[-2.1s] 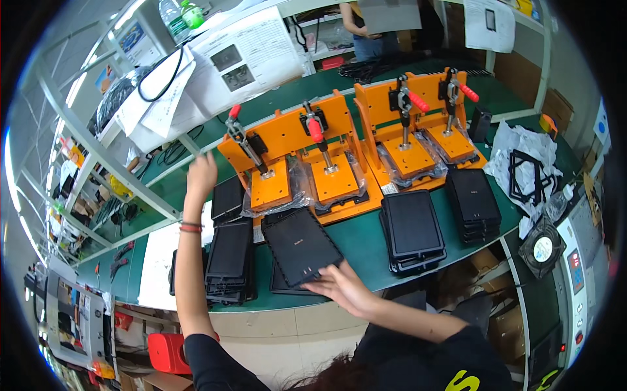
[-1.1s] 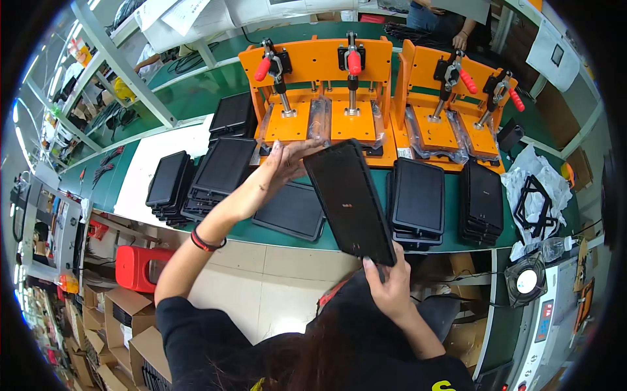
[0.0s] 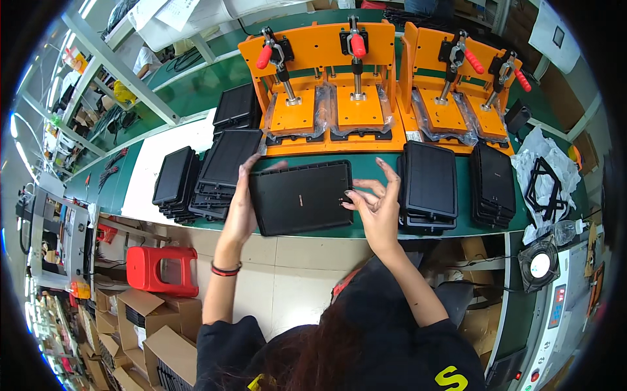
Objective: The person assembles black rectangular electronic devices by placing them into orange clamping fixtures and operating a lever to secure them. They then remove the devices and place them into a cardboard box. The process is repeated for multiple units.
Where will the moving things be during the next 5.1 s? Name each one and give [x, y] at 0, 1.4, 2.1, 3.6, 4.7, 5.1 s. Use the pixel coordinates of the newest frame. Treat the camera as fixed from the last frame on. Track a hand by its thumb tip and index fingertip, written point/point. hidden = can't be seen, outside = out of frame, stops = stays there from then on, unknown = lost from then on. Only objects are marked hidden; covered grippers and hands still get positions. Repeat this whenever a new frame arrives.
flat black back panel: [230, 156] [230, 156] [218, 172] [506, 369] stops
black rectangular plastic frame: hidden hidden hidden hidden [503, 387] [518, 318]
left hand: [237, 165]/[263, 156] [269, 155]/[257, 118] [244, 155]/[241, 133] [523, 329]/[525, 326] [529, 317]/[522, 328] [532, 291]/[538, 304]
right hand: [351, 194]/[375, 161] [413, 269]/[436, 254] [408, 273]/[426, 255] unknown

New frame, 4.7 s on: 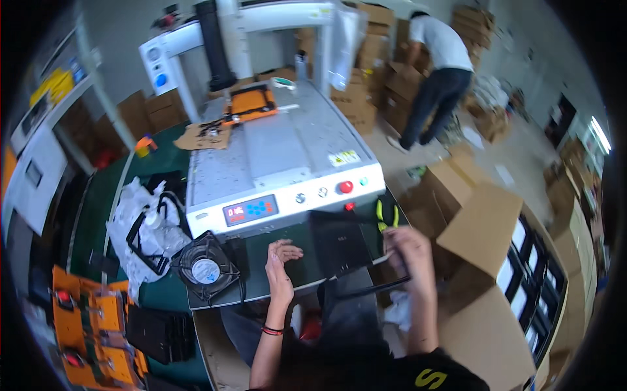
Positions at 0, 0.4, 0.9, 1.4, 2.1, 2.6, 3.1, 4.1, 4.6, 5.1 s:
black rectangular plastic frame: [361, 254] [273, 270] [263, 282] [263, 282] [255, 279] [256, 280] [268, 279] [368, 263] [382, 237] [272, 139]
black rectangular plastic frame: [251, 102] [251, 102] [251, 102] [251, 102] [251, 102] [251, 102] [251, 102] [250, 122] [239, 117] [168, 331]
left hand: [270, 251]/[288, 242] [239, 260]/[256, 233] [266, 245]/[278, 236] [268, 248]/[277, 238] [263, 247]/[273, 240] [264, 247]/[273, 240] [304, 270]/[305, 245] [264, 120]/[216, 108] [264, 111]/[225, 103] [228, 337]/[145, 350]
right hand: [400, 234]/[388, 230] [310, 276]/[304, 268] [297, 302]/[292, 293] [296, 309]/[293, 297] [293, 304]/[287, 296] [293, 304]/[285, 296] [306, 307]/[299, 301] [381, 299]/[375, 297] [397, 280]/[391, 277] [271, 149]/[269, 146]

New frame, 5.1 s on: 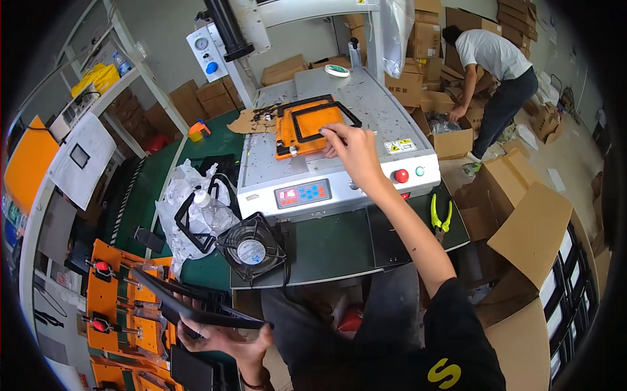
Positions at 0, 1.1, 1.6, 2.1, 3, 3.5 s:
black rectangular plastic frame: [326, 122] [309, 114] stops
black rectangular plastic frame: [196, 301] [230, 297] [276, 277] [370, 277] [324, 309] [316, 300]
left hand: [261, 317]/[174, 320] [283, 325]/[210, 311] [320, 320]/[248, 291] [375, 328]/[322, 272] [278, 319]/[346, 284] [278, 315]/[326, 273]
right hand: [325, 133]/[324, 130] [376, 156]/[386, 136] [418, 200]/[426, 173] [401, 310]/[387, 199] [371, 273]/[393, 240] [391, 280]/[411, 246]

